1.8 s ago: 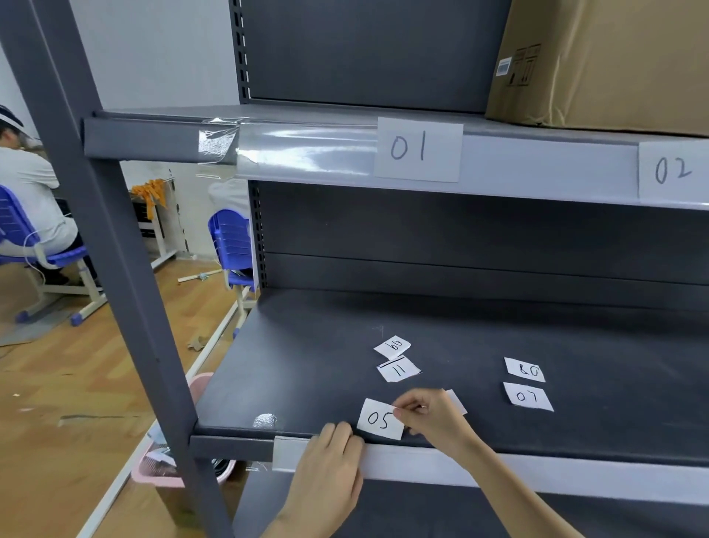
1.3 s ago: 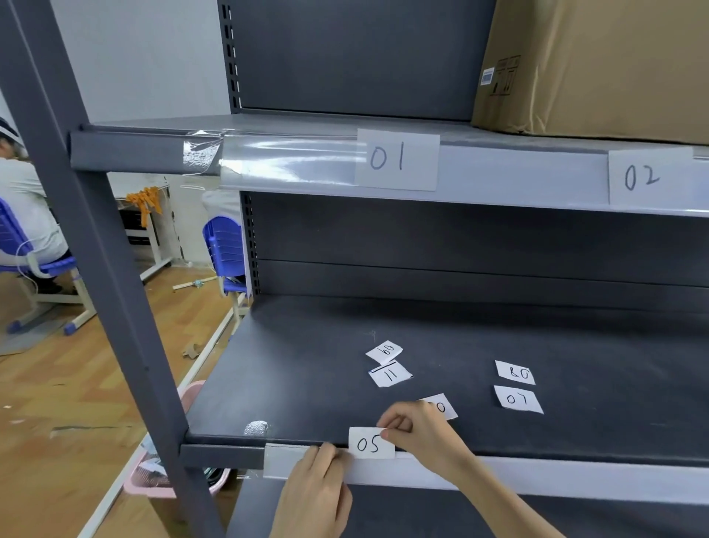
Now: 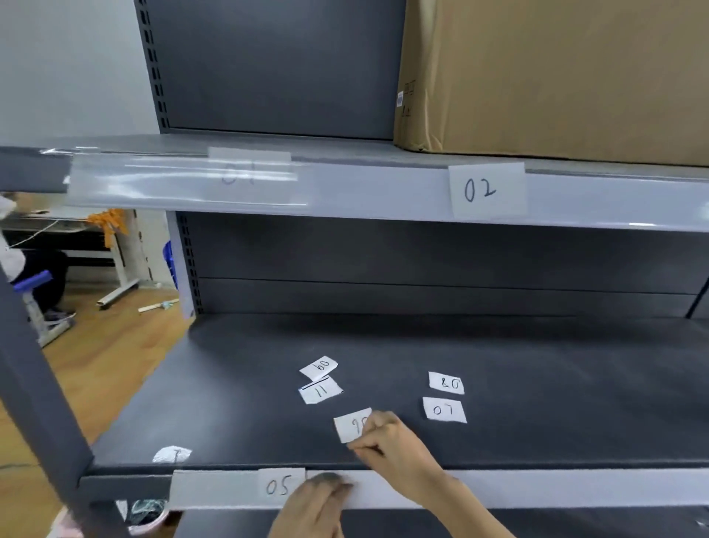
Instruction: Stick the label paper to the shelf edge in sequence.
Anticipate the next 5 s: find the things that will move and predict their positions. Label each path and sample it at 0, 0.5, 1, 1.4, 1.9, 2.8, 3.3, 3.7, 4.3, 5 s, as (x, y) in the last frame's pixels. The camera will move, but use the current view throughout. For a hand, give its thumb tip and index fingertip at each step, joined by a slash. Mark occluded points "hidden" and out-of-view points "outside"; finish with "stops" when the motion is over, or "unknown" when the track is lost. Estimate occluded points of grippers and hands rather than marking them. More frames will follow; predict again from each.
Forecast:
paper label 06: (353, 426) (353, 426) (353, 426) (353, 426) (373, 418) (459, 449) (456, 454) (458, 477) (461, 487) (462, 487)
right hand: (358, 440)/(353, 449) (455, 401)/(441, 397) (444, 411)/(438, 388) (365, 424)/(357, 388) (386, 407)/(373, 400) (449, 434)/(430, 427) (447, 439)/(428, 433) (445, 453)/(425, 457) (452, 460)/(439, 471) (446, 406)/(436, 386)

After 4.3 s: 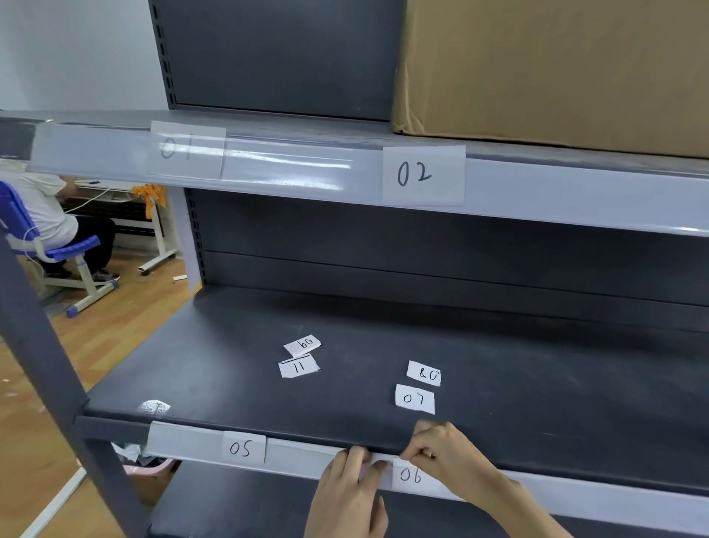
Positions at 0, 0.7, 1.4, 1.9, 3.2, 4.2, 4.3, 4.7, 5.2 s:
paper label 07: (415, 399) (415, 396) (602, 457) (614, 467) hidden (615, 500) stops
paper label 08: (424, 374) (424, 374) (424, 374) (424, 374) (424, 374) (531, 376) (579, 396) outside outside
left hand: (374, 534)/(388, 484) (387, 474)/(388, 472) outside/(559, 486) outside/(555, 507) (492, 514)/(497, 491) outside/(569, 499) outside/(617, 517) outside outside
right hand: (411, 448)/(397, 456) (417, 396)/(412, 375) (597, 439)/(586, 443) (601, 448)/(595, 454) (446, 380)/(436, 359) (552, 384)/(524, 360) (595, 396)/(564, 382) outside outside

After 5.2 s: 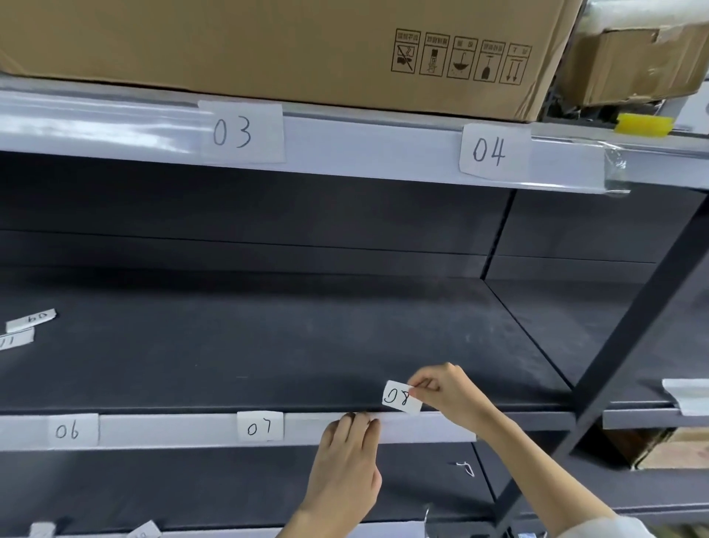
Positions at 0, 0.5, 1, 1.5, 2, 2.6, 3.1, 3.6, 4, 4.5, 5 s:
paper label 08: (402, 397) (411, 426) (410, 425) hidden hidden hidden hidden hidden hidden hidden hidden
paper label 09: (31, 321) (31, 321) (31, 321) (31, 321) (31, 321) hidden hidden (15, 343) (9, 343) outside (49, 522)
paper label 11: (14, 339) (14, 339) (14, 339) (14, 339) (14, 339) (14, 339) (14, 339) (3, 349) outside outside (41, 534)
left hand: (367, 481)/(373, 424) (368, 483)/(370, 436) (365, 498)/(367, 425) outside/(82, 485) outside unknown
right hand: (411, 390)/(409, 397) (424, 409)/(423, 420) (426, 452)/(414, 431) (161, 394)/(153, 386) (39, 329)/(30, 323) unknown

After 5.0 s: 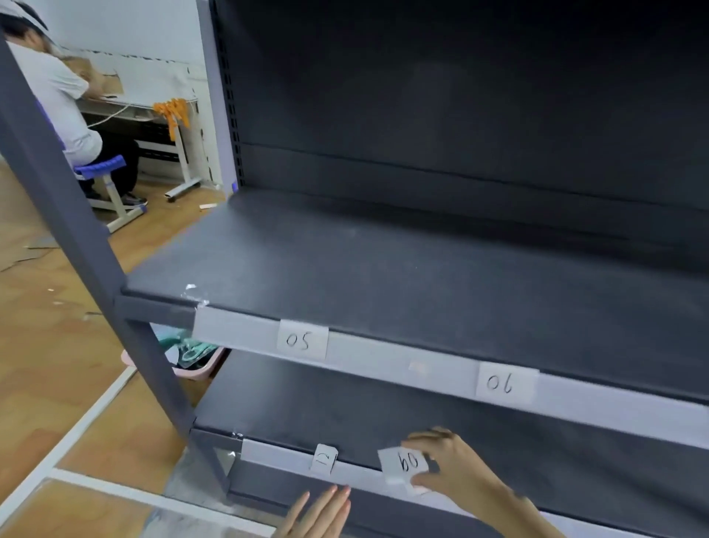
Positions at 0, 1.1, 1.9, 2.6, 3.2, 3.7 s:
paper label 09: (403, 463) (368, 436) (373, 439) stops
paper label 12: (323, 459) (323, 459) (322, 462) (512, 485) outside (698, 533)
left hand: (337, 503)/(344, 477) (337, 493)/(355, 464) (340, 494)/(358, 463) outside outside outside
right hand: (405, 468)/(393, 430) (372, 436)/(367, 425) (315, 445)/(312, 443) (521, 481)/(518, 475) outside (707, 523)/(706, 529)

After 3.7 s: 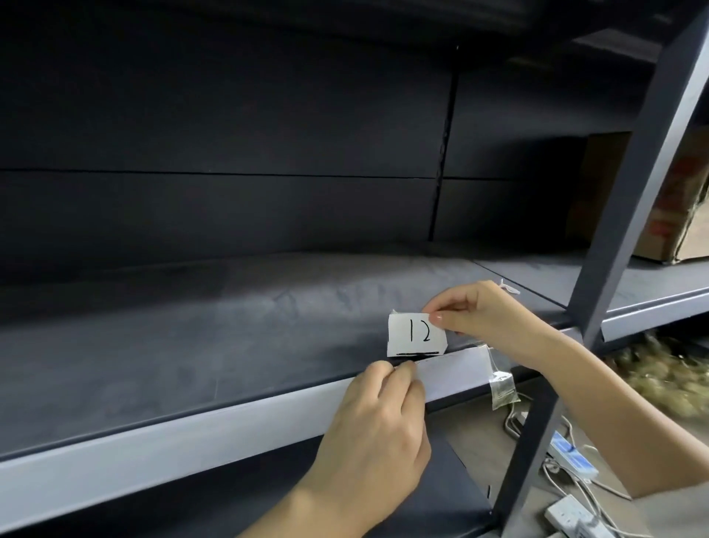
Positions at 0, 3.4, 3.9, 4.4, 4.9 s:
right hand: (424, 316)/(418, 317) outside outside outside outside

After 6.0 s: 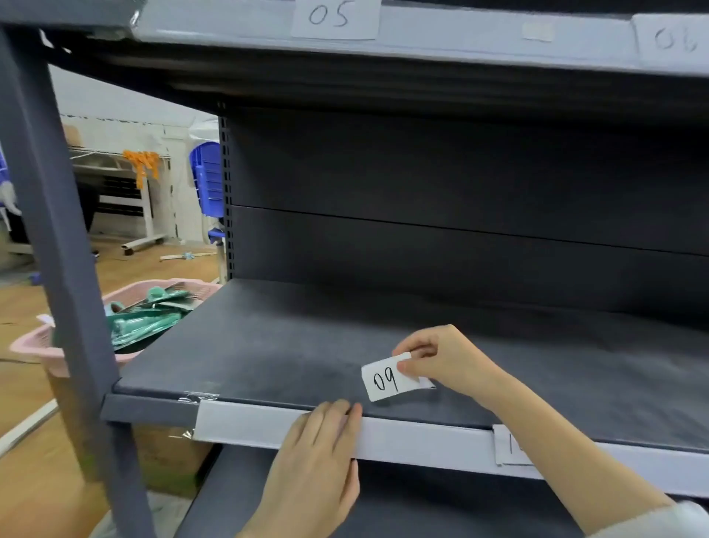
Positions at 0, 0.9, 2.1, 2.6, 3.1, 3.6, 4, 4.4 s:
paper label 09: (389, 377) (301, 418) (297, 423) (297, 423) hidden hidden hidden hidden
paper label 11: (422, 382) (422, 382) (403, 376) (498, 368) outside outside outside outside
left hand: (349, 458)/(355, 404) (327, 451)/(331, 424) (399, 465)/(411, 451) (397, 480)/(418, 444) outside/(706, 470) outside/(699, 473) outside outside/(708, 454)
right hand: (399, 361)/(390, 360) (309, 399)/(309, 404) (410, 381)/(402, 358) (505, 377)/(507, 354) outside outside outside outside

